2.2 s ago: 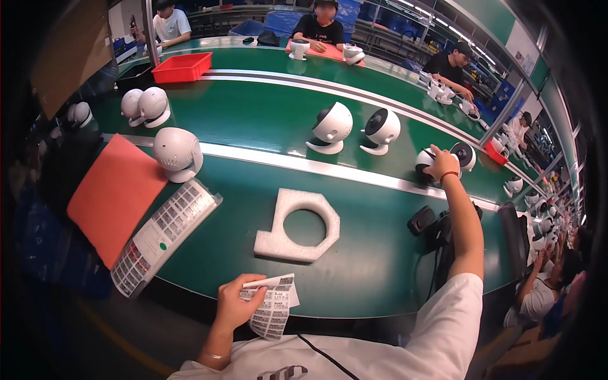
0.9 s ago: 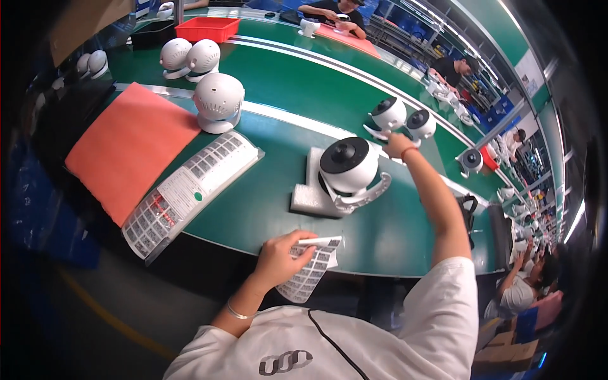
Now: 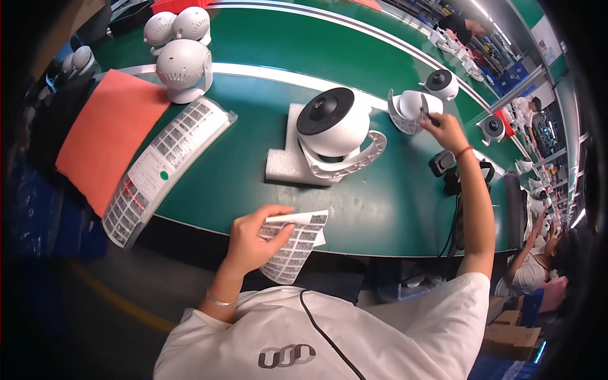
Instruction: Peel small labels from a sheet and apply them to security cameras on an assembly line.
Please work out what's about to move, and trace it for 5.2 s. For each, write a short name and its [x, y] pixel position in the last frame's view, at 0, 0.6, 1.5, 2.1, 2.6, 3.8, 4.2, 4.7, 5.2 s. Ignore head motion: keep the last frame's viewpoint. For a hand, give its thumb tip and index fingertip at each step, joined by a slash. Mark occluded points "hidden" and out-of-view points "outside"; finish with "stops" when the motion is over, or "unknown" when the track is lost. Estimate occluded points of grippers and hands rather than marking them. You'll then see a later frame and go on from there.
small label sheet: [293, 245] [292, 248] [319, 260] [310, 242] [311, 242] [287, 238] [283, 238] [282, 239] [275, 241]
black tweezers: [429, 116] [412, 148] [352, 239] [407, 241] [382, 249] [335, 230] [331, 228] [331, 214] [412, 250]
white security camera: [414, 110] [416, 132] [420, 160] stops
left hand: [291, 227]/[288, 210] [291, 225]/[289, 208] [312, 235]/[304, 228] [304, 223]/[296, 209] [307, 228]/[301, 207] [296, 209]/[296, 158] [293, 211]/[296, 159] [294, 209]/[297, 157] [295, 215]/[293, 155]
right hand: [421, 124]/[427, 124] [407, 168]/[408, 164] [337, 245]/[338, 234] [386, 242]/[394, 235] [357, 244]/[365, 235] [325, 214]/[321, 195] [323, 209]/[318, 192] [320, 200]/[320, 187] [379, 213]/[371, 204]

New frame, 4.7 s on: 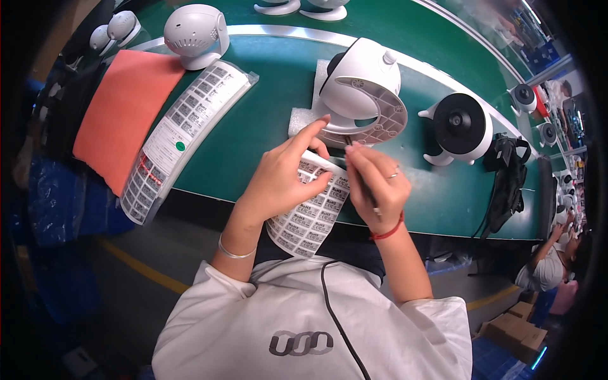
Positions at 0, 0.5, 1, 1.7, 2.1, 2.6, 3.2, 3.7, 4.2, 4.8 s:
small label sheet: [309, 209] [302, 211] [305, 219] [312, 200] [314, 193] [315, 202] [331, 194] [328, 200] [325, 199] [338, 205]
black tweezers: [364, 182] [451, 233] [457, 63] hidden hidden hidden [425, 84] [390, 40] [423, 86] [439, 220]
white security camera: [362, 87] [362, 87] [385, 74] [460, 25] [455, 23] [501, 89] stops
white security camera: [325, 7] [325, 7] [325, 7] [325, 7] [325, 7] outside [375, 42] [361, 76] stops
white security camera: [277, 5] [277, 5] [277, 5] [277, 5] [277, 5] [277, 5] [277, 5] [392, 9] [429, 48] [431, 58]
left hand: [323, 175]/[326, 118] [324, 182]/[321, 116] [317, 191]/[317, 146] [315, 186]/[311, 151] [308, 184]/[304, 152] [307, 189]/[299, 154] [342, 158]/[328, 104] [335, 174]/[317, 119] [331, 170]/[313, 116] [329, 183]/[317, 175]
right hand: [352, 166]/[352, 151] [419, 186]/[410, 175] [450, 79]/[444, 66] [466, 36]/[464, 33] [447, 54]/[446, 52] [410, 57]/[403, 45] [414, 93]/[414, 77] [385, 44]/[385, 33] [415, 94]/[420, 79] [404, 203]/[411, 154]

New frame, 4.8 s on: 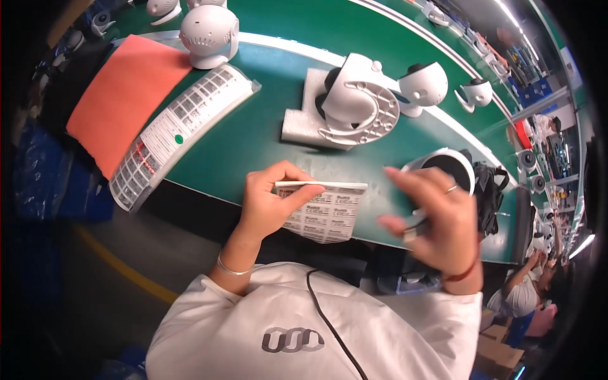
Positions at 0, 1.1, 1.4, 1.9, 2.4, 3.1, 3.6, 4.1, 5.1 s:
small label sheet: [323, 211] [321, 231] [326, 219] [325, 217] [337, 215] [326, 220] [335, 214] [324, 216] [327, 223]
black tweezers: [416, 226] [380, 232] [399, 217] [409, 239] [385, 241] [390, 217] [397, 219] [385, 203] [375, 177]
left hand: [317, 190]/[306, 182] [316, 216]/[313, 209] [316, 202]/[318, 194] [318, 195]/[322, 180] [330, 210]/[333, 169] [320, 205]/[315, 168] [330, 208]/[324, 190] [319, 208]/[316, 201] [315, 212]/[308, 206]
right hand: [385, 210]/[394, 167] [344, 218]/[345, 215] [382, 197]/[374, 183] [386, 234]/[397, 220] [353, 237]/[365, 215] [361, 218]/[369, 198] [368, 216]/[369, 204] [371, 202]/[375, 191] [371, 171]/[364, 162]

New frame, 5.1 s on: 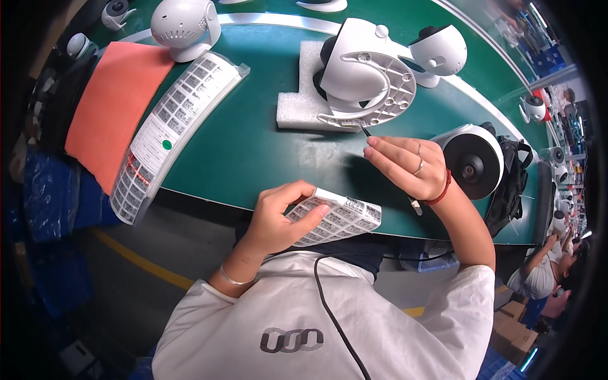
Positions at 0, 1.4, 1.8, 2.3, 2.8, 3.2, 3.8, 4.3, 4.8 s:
small label sheet: [337, 218] [306, 226] [315, 187] [316, 186] [315, 184] [317, 185] [315, 184] [310, 190] [306, 189]
black tweezers: [389, 166] [404, 177] [401, 161] [396, 159] [404, 152] [410, 143] [422, 72] hidden hidden
white security camera: [363, 70] [363, 70] [363, 70] [363, 70] [363, 70] [363, 70] [363, 70] [501, 33] [507, 77]
left hand: [324, 208]/[315, 201] [313, 171]/[314, 137] [326, 122]/[326, 114] [325, 121]/[324, 118] [323, 122]/[322, 119] [324, 121]/[324, 117] [329, 123]/[326, 116] [330, 134]/[324, 110] [313, 136]/[315, 126]
right hand: [384, 158]/[376, 149] [392, 163]/[391, 161] [387, 152]/[381, 151] [384, 151]/[377, 146] [376, 146]/[376, 139] [380, 143]/[383, 127] [417, 100]/[410, 71] [514, 83]/[522, 73] [493, 84]/[493, 85]

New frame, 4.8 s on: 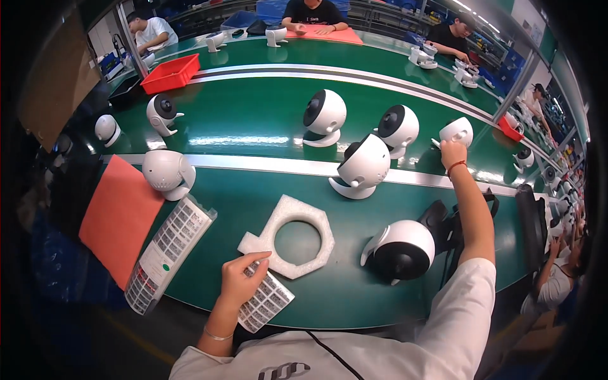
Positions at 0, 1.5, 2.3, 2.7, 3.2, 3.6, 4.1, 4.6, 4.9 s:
small label sheet: [264, 300] [269, 308] [261, 318] [260, 315] [247, 318] [234, 310] [238, 319] stops
black tweezers: hidden hidden hidden hidden [210, 84] [235, 85] [137, 85] [119, 169] [145, 102]
white security camera: [397, 128] [303, 205] [269, 226] stops
white security camera: [325, 114] [325, 114] [385, 117] [243, 128] [208, 184] stops
white security camera: [163, 112] [163, 112] [163, 112] [163, 112] [163, 112] [209, 111] [121, 124] [113, 197] [115, 196]
white security camera: [107, 128] [107, 128] [107, 128] [107, 128] [107, 128] [107, 128] [107, 128] [107, 128] [150, 117]
left hand: [266, 262]/[267, 254] [272, 268]/[244, 234] [268, 284]/[254, 258] [266, 281]/[253, 257] [256, 295]/[247, 268] [240, 292]/[237, 275] [239, 290]/[239, 274] [237, 288]/[238, 274] [232, 295]/[235, 284]
right hand: [444, 148]/[445, 148] [308, 186]/[292, 172] [399, 128]/[391, 91] [278, 139]/[249, 91] [225, 115]/[202, 82] [242, 112]/[225, 81] [152, 113]/[126, 87] [136, 190]/[111, 167] [148, 123]/[144, 92]

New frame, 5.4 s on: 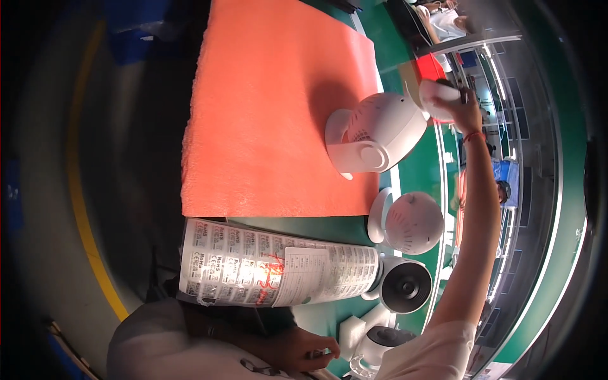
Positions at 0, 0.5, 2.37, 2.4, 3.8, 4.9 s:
small label sheet: [302, 370] [303, 367] outside outside [298, 375] [298, 375]
black tweezers: [434, 87] [414, 52] outside outside outside [347, 374]
white security camera: [438, 99] [370, 48] [379, 56] stops
left hand: [329, 360]/[333, 356] [330, 353]/[331, 348] outside outside [296, 369]/[316, 359] [291, 373]/[311, 366]
right hand: [434, 102]/[456, 87] [394, 73]/[429, 30] outside outside outside/[346, 379] [342, 365]/[349, 363]

